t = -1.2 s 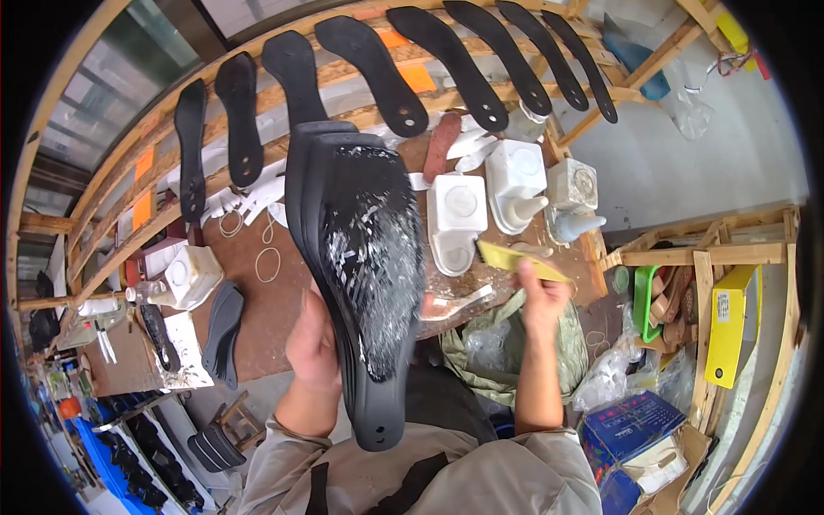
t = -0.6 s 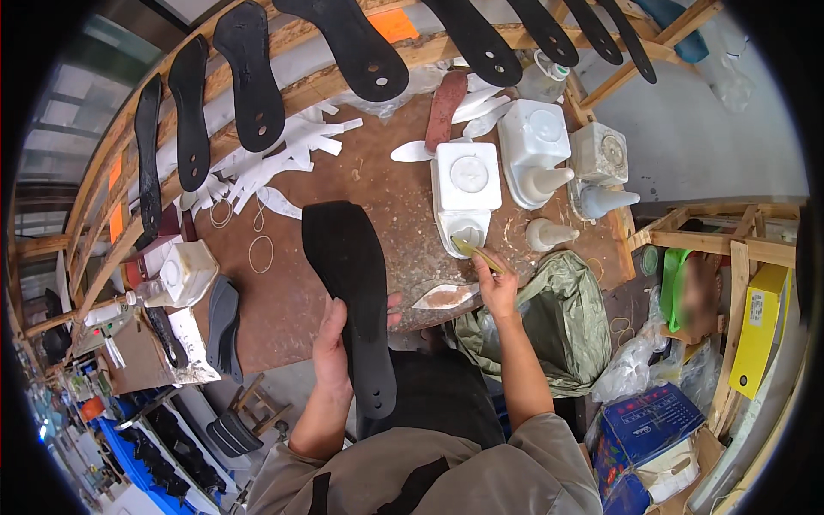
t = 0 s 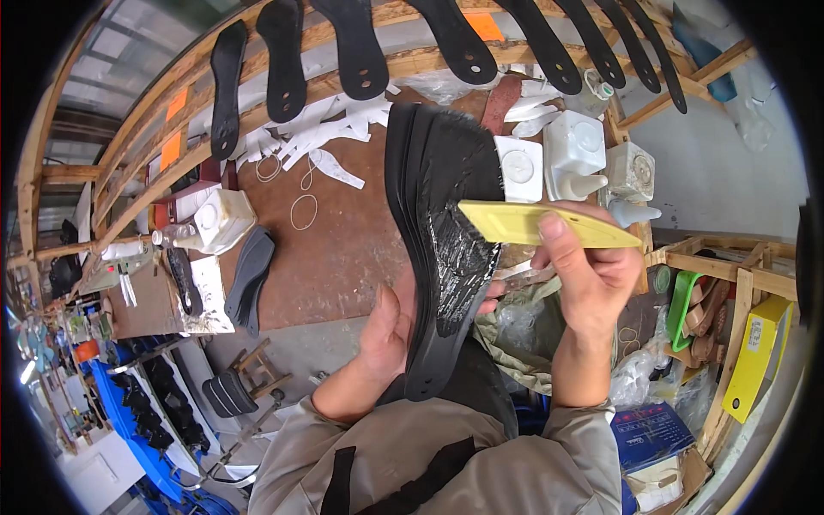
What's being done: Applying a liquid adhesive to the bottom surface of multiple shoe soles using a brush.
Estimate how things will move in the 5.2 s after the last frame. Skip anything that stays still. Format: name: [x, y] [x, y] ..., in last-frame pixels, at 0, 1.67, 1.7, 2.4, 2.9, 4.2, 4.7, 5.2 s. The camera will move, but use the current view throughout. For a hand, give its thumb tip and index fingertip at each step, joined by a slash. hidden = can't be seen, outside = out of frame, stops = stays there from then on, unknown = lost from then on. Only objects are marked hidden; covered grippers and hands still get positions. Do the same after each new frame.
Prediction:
yellow glue brush: [541, 225] outside outside outside hidden outside outside outside
stack of black shoe soles: [440, 245] [107, 281] [107, 282] [102, 403] [126, 449] [127, 423] [132, 466] [151, 436]
black shoe sole: [457, 251] [148, 257] [146, 258] [135, 370] [157, 407] [134, 417] [142, 448] [164, 411]
left hand: [373, 285]/[459, 241] [77, 275]/[103, 198] [77, 275]/[102, 200] [103, 434]/[83, 336] [163, 508]/[126, 406] [71, 410]/[44, 337] [97, 465]/[65, 399] [126, 447]/[112, 374]
right hand: [540, 232]/[539, 221] outside outside outside unknown

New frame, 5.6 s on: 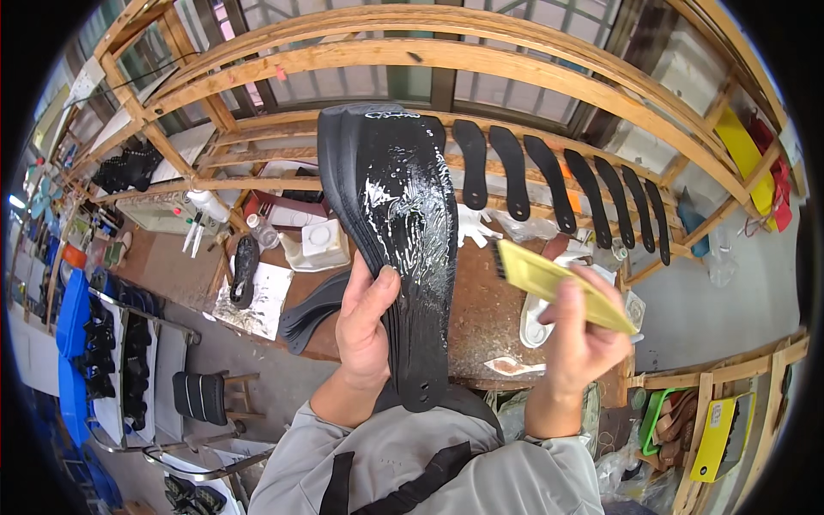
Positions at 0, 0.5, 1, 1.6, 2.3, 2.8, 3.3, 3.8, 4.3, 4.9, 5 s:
yellow glue brush: [561, 286] [514, 279] [517, 285] [542, 303] [546, 348] [542, 349] [570, 307] [555, 361] [613, 291] [580, 374] [590, 353]
stack of black shoe soles: [402, 251] [317, 220] [357, 154] [334, 150] [462, 330] [482, 348] [528, 318] [534, 293] [540, 312] [513, 306] [520, 306]
black shoe sole: [412, 254] [326, 221] [361, 157] [381, 156] stops
black shoe sole: hidden hidden hidden [335, 151] [462, 332] [483, 351] [530, 322] [539, 300] [545, 318] [519, 315] [526, 315]
left hand: [384, 267]/[400, 227] [297, 200]/[340, 177] [357, 138]/[364, 130] [338, 137]/[344, 132] [457, 295]/[484, 304] [484, 321]/[497, 335] [521, 308]/[537, 321] [522, 290]/[544, 300] [527, 318]/[546, 314] [490, 319]/[507, 313] [490, 320]/[510, 313]
right hand: [559, 293]/[570, 273] [529, 271]/[528, 263] [525, 279]/[523, 278] [550, 297]/[547, 296] [547, 350]/[546, 348] [543, 350]/[540, 350] [567, 314]/[572, 306] [554, 369]/[562, 353] [615, 301]/[616, 296] [585, 381]/[587, 370] [588, 356]/[595, 345]

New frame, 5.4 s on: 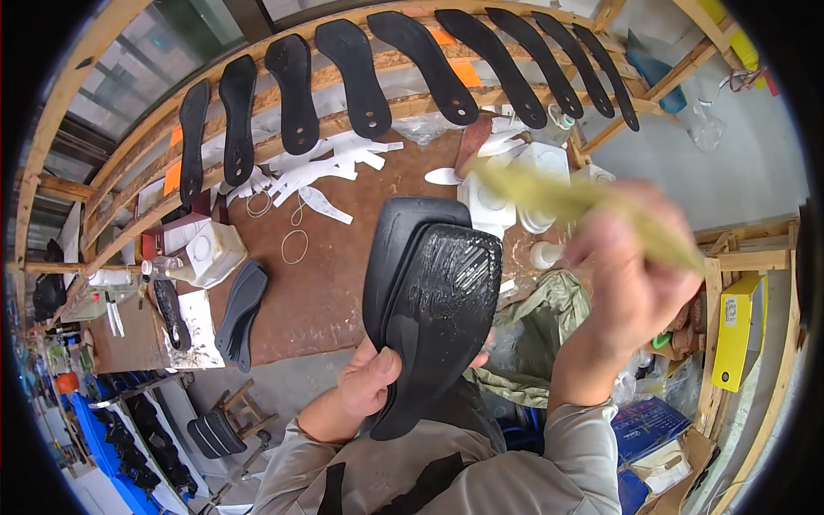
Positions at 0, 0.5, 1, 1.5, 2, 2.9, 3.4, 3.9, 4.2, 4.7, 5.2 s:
yellow glue brush: [577, 209] [443, 382] [540, 329] [465, 413] [528, 328] [493, 269] [490, 290] [489, 447] [429, 503] outside outside
stack of black shoe soles: [429, 309] [411, 277] [387, 275] [390, 262] [389, 256] [399, 273] [416, 266] [387, 258] [322, 291] [179, 339] [156, 373]
black shoe sole: [440, 322] [439, 281] [404, 283] [414, 270] [401, 269] [391, 283] [415, 276] [418, 240] [390, 240] [307, 246] [269, 266]
left hand: [392, 358]/[455, 292] [293, 299]/[416, 235] [333, 301]/[387, 245] [336, 250]/[401, 205] [322, 274]/[387, 218] [378, 271]/[407, 256] [363, 274]/[416, 245] [259, 323]/[382, 221] [202, 361]/[313, 232] [128, 334]/[165, 236] [88, 340]/[103, 249]
right hand: [611, 233]/[614, 199] [459, 412]/[453, 398] [551, 349]/[552, 329] [467, 418]/[473, 400] [556, 335]/[554, 324] [491, 271]/[492, 264] [497, 279]/[491, 277] [496, 454]/[501, 438] [457, 501]/[459, 490] outside outside

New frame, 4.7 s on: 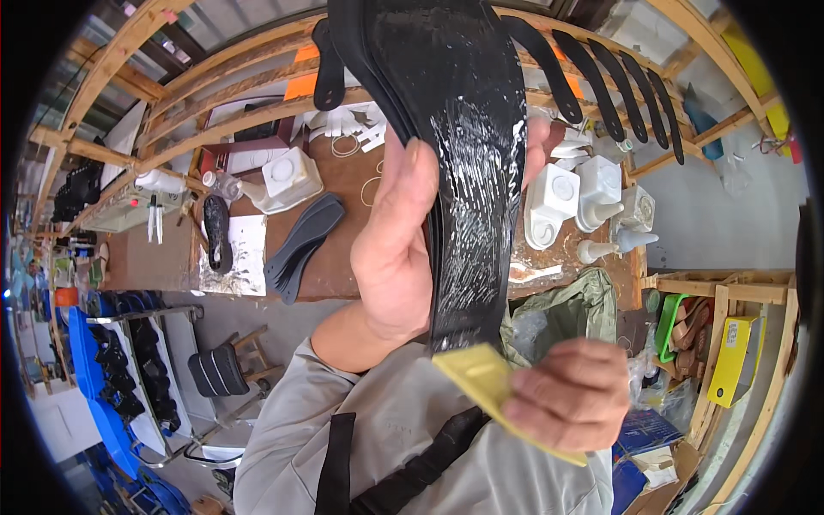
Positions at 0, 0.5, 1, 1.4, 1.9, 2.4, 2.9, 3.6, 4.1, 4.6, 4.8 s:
yellow glue brush: [500, 394] [529, 404] [577, 369] [633, 313] [661, 307] [583, 218] [537, 209] [536, 210] [565, 252] [546, 249] [546, 248]
stack of black shoe soles: [453, 161] [417, 181] [492, 204] [527, 186] [461, 181] [240, 120] [290, 65] [260, 151] [462, 259] [462, 249] [471, 241]
black shoe sole: [466, 165] [432, 170] [459, 175] [458, 155] [430, 166] [273, 121] [307, 68] stops
left hand: [388, 139]/[474, 87] [331, 121]/[427, 59] [410, 127]/[495, 64] [460, 218]/[508, 88] [416, 196]/[432, 91] [224, 101]/[238, 76] [280, 48]/[285, 39] [206, 129]/[251, 83] [460, 222]/[483, 232] [455, 223]/[475, 234] [459, 218]/[483, 229]
right hand: [517, 403]/[511, 400] [545, 408]/[540, 414] [584, 397]/[588, 397] [648, 315]/[657, 299] [683, 321]/[681, 288] [589, 228]/[589, 211] [541, 209]/[541, 204] [545, 209]/[542, 203] [566, 251]/[563, 250] [546, 252]/[546, 248] [546, 250]/[545, 248]

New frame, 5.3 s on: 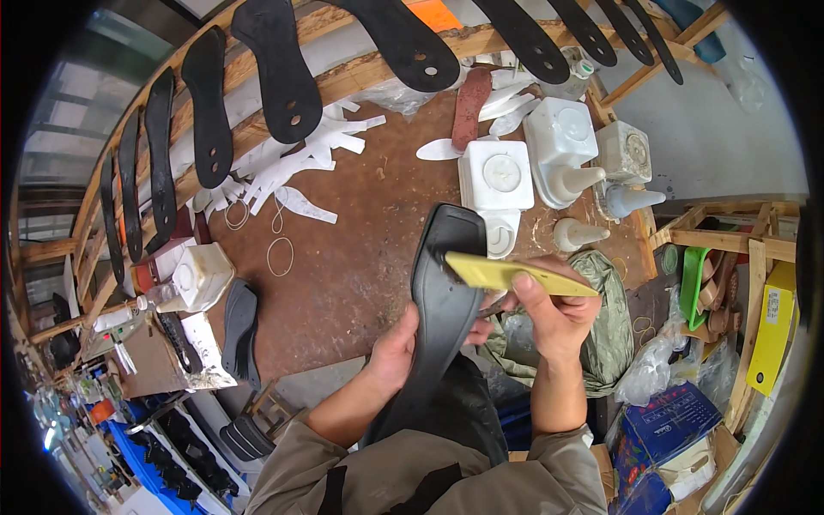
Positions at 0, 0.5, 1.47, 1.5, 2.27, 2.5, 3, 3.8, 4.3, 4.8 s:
yellow glue brush: [515, 276] [487, 450] [548, 465] [539, 464] [783, 334] [380, 483] [447, 510] [625, 369] [513, 256] [516, 258]
stack of black shoe soles: [440, 309] [439, 332] [413, 372] [409, 367] [403, 410] [386, 353] [344, 346] [381, 364] [382, 296] [394, 289]
left hand: [405, 299]/[472, 288] [366, 379]/[474, 315] [337, 436]/[424, 344] [338, 423]/[411, 339] [324, 465]/[425, 356] [247, 401]/[400, 320] [222, 392]/[335, 287] [314, 423]/[369, 308] [355, 313]/[372, 264] [362, 298]/[389, 263]
right hand: [524, 274]/[521, 261] [494, 456]/[495, 448] [598, 479]/[606, 483] [575, 476]/[577, 485] unknown

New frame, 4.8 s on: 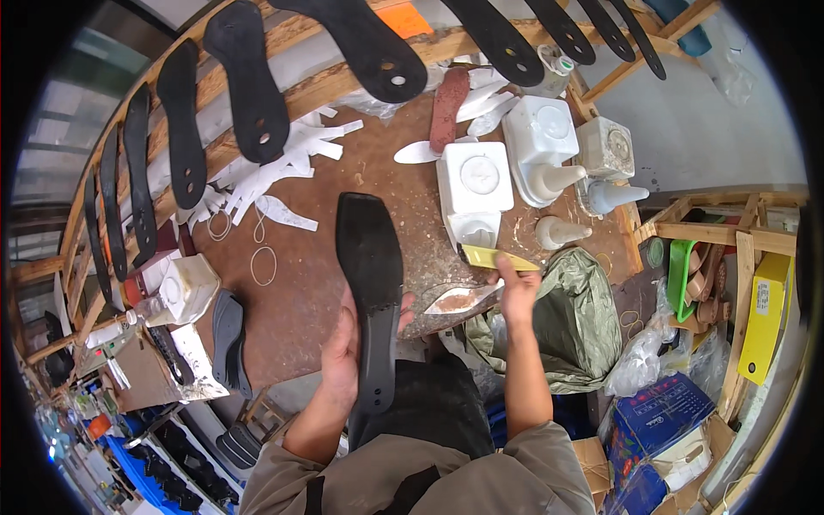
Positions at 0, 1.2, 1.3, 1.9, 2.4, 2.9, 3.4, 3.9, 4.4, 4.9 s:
yellow glue brush: [497, 259] outside outside outside outside outside outside outside outside outside
stack of black shoe soles: [373, 296] [254, 416] [241, 442] outside outside outside outside outside outside hidden
left hand: [342, 308]/[369, 270] [192, 459]/[222, 383] [182, 467]/[197, 388] [138, 510]/[84, 452] outside/[81, 462] unknown
right hand: [501, 258]/[497, 259] outside outside outside outside unknown

